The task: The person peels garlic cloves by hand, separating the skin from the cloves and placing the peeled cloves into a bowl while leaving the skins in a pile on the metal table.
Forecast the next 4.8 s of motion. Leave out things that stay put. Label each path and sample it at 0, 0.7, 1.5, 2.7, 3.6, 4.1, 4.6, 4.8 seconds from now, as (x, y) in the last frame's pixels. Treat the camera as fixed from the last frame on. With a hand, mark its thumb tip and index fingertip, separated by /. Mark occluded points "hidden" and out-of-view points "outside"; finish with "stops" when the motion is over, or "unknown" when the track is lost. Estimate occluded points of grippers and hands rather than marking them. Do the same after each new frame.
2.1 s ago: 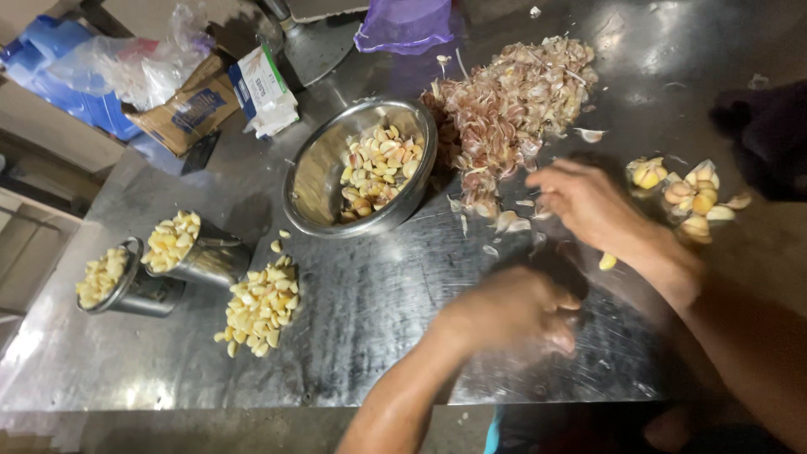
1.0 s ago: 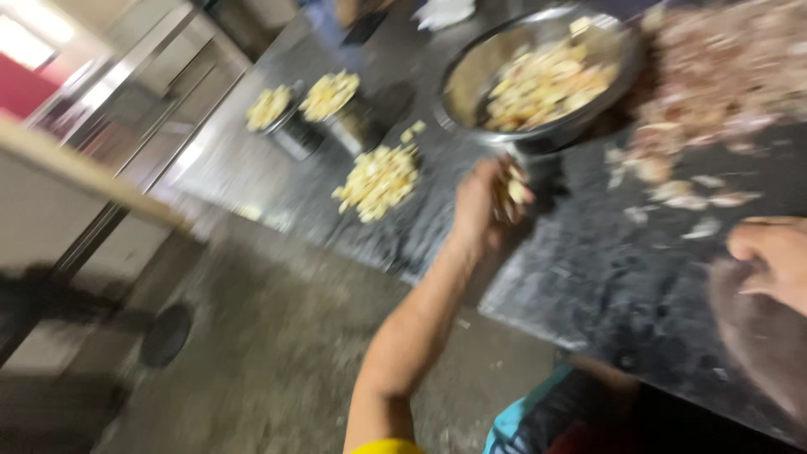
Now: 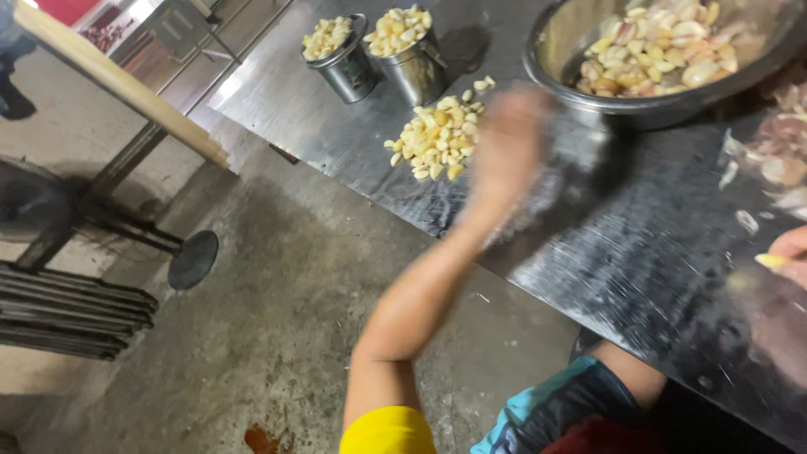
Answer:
pale yellow garlic clove: (770, 261) outside outside outside outside outside outside outside
left hand: (530, 103)/(543, 103) outside outside outside outside outside outside outside
right hand: (732, 313)/(735, 305) outside outside outside outside outside outside outside

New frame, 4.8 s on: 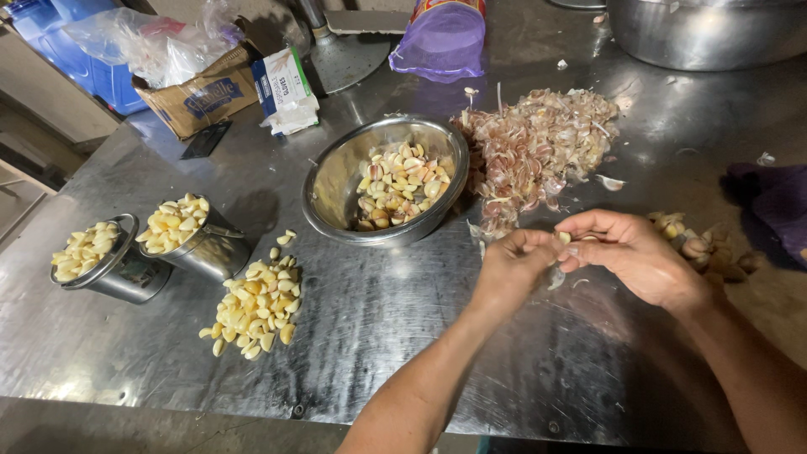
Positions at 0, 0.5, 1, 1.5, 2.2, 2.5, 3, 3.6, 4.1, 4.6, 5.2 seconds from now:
pale yellow garlic clove: (564, 237) (566, 249) (553, 246) (581, 248) (564, 241) (543, 265) hidden hidden hidden hidden hidden
plump golden garlic clove: (672, 228) (672, 228) (672, 228) (672, 228) (672, 228) (672, 228) (609, 227) (571, 236) stops
left hand: (551, 247)/(557, 246) (552, 255)/(555, 251) (542, 242)/(550, 237) (549, 244)/(550, 245) (528, 240)/(560, 255) (534, 236)/(557, 247) (543, 240)/(549, 236) (553, 245)/(554, 237) (547, 246)/(553, 238) stops
right hand: (573, 248)/(557, 235) (575, 245)/(560, 237) (565, 257)/(550, 252) (560, 260)/(553, 251) (552, 257)/(541, 237) (587, 241)/(570, 225) (617, 228)/(608, 217) (575, 253)/(560, 227) (571, 252)/(559, 227) (570, 254)/(552, 219) (567, 251)/(555, 225)

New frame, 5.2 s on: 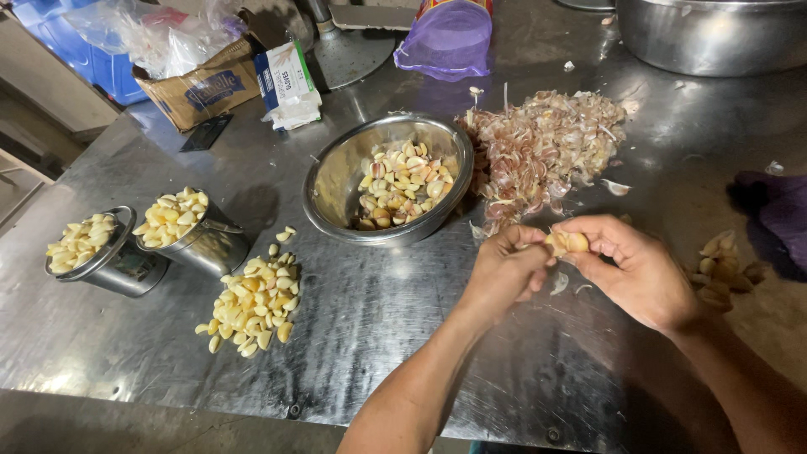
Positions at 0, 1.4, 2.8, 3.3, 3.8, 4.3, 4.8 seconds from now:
left hand: (547, 250)/(549, 243) (554, 256)/(559, 248) (549, 254)/(554, 243) (558, 258)/(568, 251) (536, 249)/(535, 241) (517, 222)/(531, 224) (544, 251)/(538, 262)
right hand: (570, 256)/(559, 229) (573, 258)/(568, 241) (582, 248)/(575, 235) (582, 247)/(561, 236) (587, 235)/(570, 244) (578, 254)/(552, 232) (578, 255)/(563, 233)

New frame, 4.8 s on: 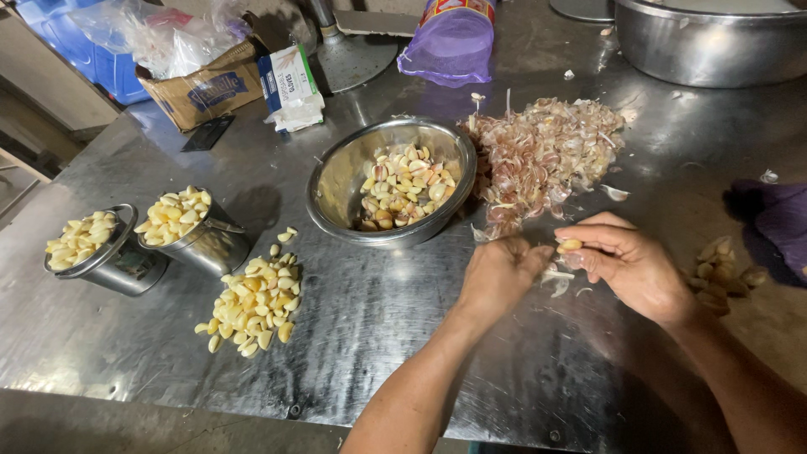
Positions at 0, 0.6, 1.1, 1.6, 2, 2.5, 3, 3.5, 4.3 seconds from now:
plump golden garlic clove: (570, 246) (563, 252) (569, 249) (565, 244) (562, 252) (570, 242) (582, 230) (566, 240) (557, 244)
left hand: (545, 254)/(539, 265) (543, 259)/(550, 257) (541, 254)/(550, 247) (524, 244)/(530, 240) (543, 255)/(548, 246) (544, 249)/(552, 240) (528, 238)/(537, 235) (548, 249)/(549, 248) (540, 252)/(545, 239)
right hand: (578, 258)/(563, 237) (572, 263)/(558, 243) (573, 263)/(564, 240) (577, 259)/(564, 239) (574, 264)/(560, 243) (594, 244)/(577, 227) (606, 233)/(587, 225) (576, 251)/(565, 234) (574, 254)/(559, 234)

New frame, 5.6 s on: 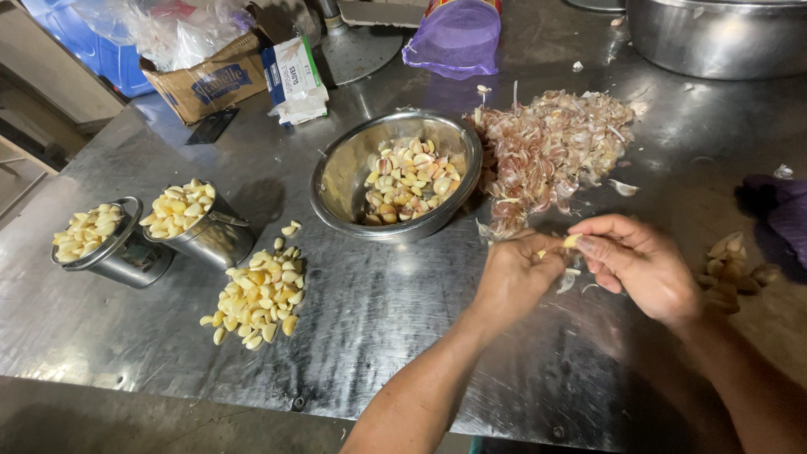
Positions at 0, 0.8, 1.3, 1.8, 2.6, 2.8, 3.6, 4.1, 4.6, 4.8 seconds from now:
plump golden garlic clove: (572, 241) (569, 237) (597, 253) (561, 270) hidden hidden hidden hidden hidden hidden
small slender garlic clove: hidden hidden (637, 221) (637, 221) (627, 226) (584, 241) (567, 241) stops
left hand: (557, 258)/(565, 249) (555, 258)/(566, 252) (532, 249)/(515, 253) (550, 242)/(569, 265) (552, 250)/(558, 243) (551, 254)/(559, 246) (555, 248)/(560, 239) stops
right hand: (590, 245)/(573, 237) (587, 237)/(563, 242) (599, 228)/(583, 237) (584, 255)/(565, 245) (644, 240)/(620, 218) (599, 244)/(589, 235) (580, 248)/(568, 230) (574, 254)/(562, 232) (575, 252)/(573, 205) (572, 253)/(569, 208)

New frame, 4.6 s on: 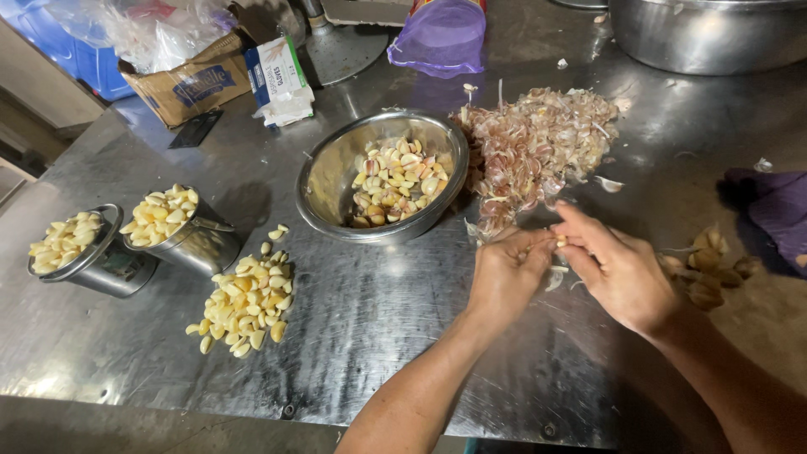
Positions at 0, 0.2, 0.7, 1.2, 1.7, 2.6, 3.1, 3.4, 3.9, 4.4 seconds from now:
left hand: (549, 244)/(552, 233) (547, 245)/(548, 238) (523, 239)/(523, 236) (546, 249)/(550, 243) (553, 258)/(562, 253) (527, 239)/(530, 241) (548, 251)/(556, 242) (525, 246)/(534, 240) (545, 257)/(552, 248) (522, 235)/(528, 240)
right hand: (565, 251)/(562, 204) (562, 252)/(558, 207) (577, 244)/(563, 220) (576, 243)/(565, 227) (580, 233)/(555, 234) (574, 244)/(553, 255) (581, 237)/(564, 233) (575, 248)/(559, 248) (574, 240)/(560, 247) (567, 255)/(555, 251)

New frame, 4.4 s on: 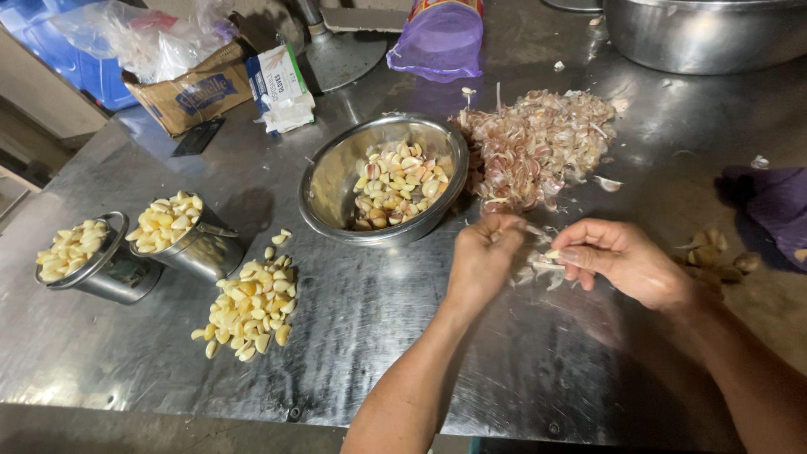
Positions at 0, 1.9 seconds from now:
left hand: (523, 235)/(529, 239) (287, 226)/(279, 222)

